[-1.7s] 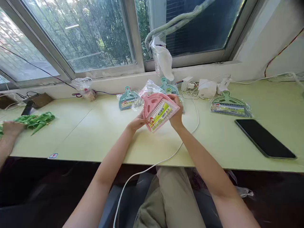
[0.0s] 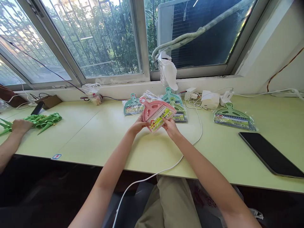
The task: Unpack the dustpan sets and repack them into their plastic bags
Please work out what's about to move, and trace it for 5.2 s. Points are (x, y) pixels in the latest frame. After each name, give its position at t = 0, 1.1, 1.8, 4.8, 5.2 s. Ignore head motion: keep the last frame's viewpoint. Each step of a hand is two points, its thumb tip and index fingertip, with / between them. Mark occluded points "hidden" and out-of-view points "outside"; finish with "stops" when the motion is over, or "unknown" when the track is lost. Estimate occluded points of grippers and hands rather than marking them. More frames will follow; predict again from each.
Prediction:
pink dustpan and brush set in clear plastic bag: (158, 113) (159, 111) (162, 107) (159, 111) (166, 107)
left hand: (152, 124)/(149, 109) (154, 120)/(153, 110) (152, 124)/(159, 117) (146, 110)/(155, 110) (160, 117)/(163, 115)
right hand: (160, 116)/(162, 116) (164, 114)/(167, 114) (166, 113)/(167, 111) (164, 115)/(166, 114) (170, 113)/(172, 110)

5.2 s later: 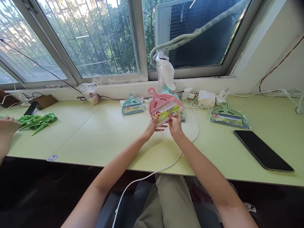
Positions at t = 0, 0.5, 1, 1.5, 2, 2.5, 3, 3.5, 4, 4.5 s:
pink dustpan and brush set in clear plastic bag: (164, 106) (161, 109) (162, 108) (153, 107) (155, 108) (157, 108) (157, 108) (157, 109) stops
left hand: (158, 117)/(161, 115) (158, 117)/(155, 111) (160, 120)/(156, 113) (151, 116)/(147, 109) (153, 117)/(149, 110) (154, 118)/(150, 110) (154, 118)/(149, 109) (152, 118)/(149, 110) (151, 118)/(150, 115) (149, 118)/(148, 113)
right hand: (168, 112)/(170, 110) (166, 114)/(166, 110) (166, 113)/(168, 111) (174, 109)/(176, 107) (174, 112)/(173, 110) (175, 113)/(174, 111) (176, 111)/(174, 111) (169, 114)/(170, 104) (170, 115)/(170, 105) (170, 112)/(171, 105)

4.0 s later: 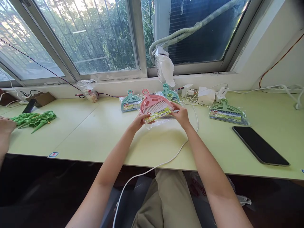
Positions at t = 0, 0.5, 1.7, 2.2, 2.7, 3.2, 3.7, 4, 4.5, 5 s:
left hand: (150, 115)/(150, 112) (149, 115)/(147, 110) (153, 117)/(152, 109) (155, 118)/(152, 107) (155, 117)/(152, 107) (155, 118)/(151, 107) stops
right hand: (169, 112)/(169, 102) (169, 109)/(170, 102) (170, 108)/(172, 112) (172, 106)/(173, 112) stops

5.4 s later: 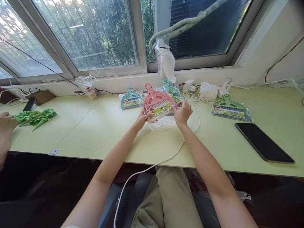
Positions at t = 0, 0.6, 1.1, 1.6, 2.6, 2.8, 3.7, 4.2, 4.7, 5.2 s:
pink dustpan and brush set in clear plastic bag: (158, 104) (156, 104) (157, 104) (157, 104) (151, 104) (151, 104) (150, 106) (149, 106) (152, 106) (153, 107)
left hand: (155, 115)/(151, 103) (152, 113)/(149, 103) (152, 114)/(149, 102) (152, 114)/(149, 102) (144, 112)/(145, 108) (143, 112)/(145, 109) (142, 113)/(144, 113) (142, 113)/(144, 111) (145, 116)/(147, 112) (148, 118)/(149, 113)
right hand: (175, 105)/(177, 105) (172, 102)/(172, 102) (168, 105)/(172, 102) (167, 106)/(172, 102) (170, 106)/(167, 99) (165, 111)/(162, 106) (163, 110)/(169, 110) (162, 112)/(165, 112) (165, 107)/(168, 108) (168, 105)/(168, 108)

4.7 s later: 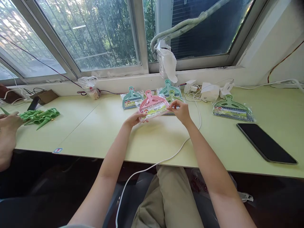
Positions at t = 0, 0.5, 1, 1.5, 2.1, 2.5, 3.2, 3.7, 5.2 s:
pink dustpan and brush set in clear plastic bag: (154, 106) (155, 106) (155, 106) (156, 105) (158, 104) (158, 102) stops
left hand: (147, 115)/(148, 112) (149, 118)/(151, 113) (150, 121)/(152, 111) (150, 120)/(151, 108) (149, 110)/(154, 107) (151, 110)/(150, 105) (148, 107)/(148, 106) (153, 110)/(143, 101) (143, 105)/(143, 101)
right hand: (166, 106)/(169, 108) (169, 105)/(170, 108) (168, 107)/(171, 109) (167, 106)/(172, 107) (172, 104)/(176, 102) (171, 103)/(176, 102) unknown

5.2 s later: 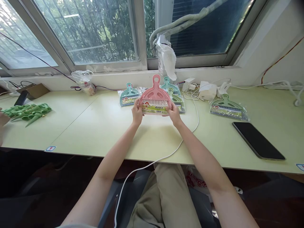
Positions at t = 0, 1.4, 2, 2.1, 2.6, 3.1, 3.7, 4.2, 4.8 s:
pink dustpan and brush set in clear plastic bag: (156, 99) (156, 101) (156, 101) (156, 101) (156, 102) (157, 104) (158, 104) (159, 103) (157, 110)
left hand: (142, 103)/(141, 98) (142, 102)/(143, 100) (148, 106)/(143, 100) (148, 106)/(143, 101) (145, 104)/(144, 102) (148, 112)/(145, 105) (154, 115)/(151, 102) (154, 111)/(151, 103) (152, 116)/(152, 117)

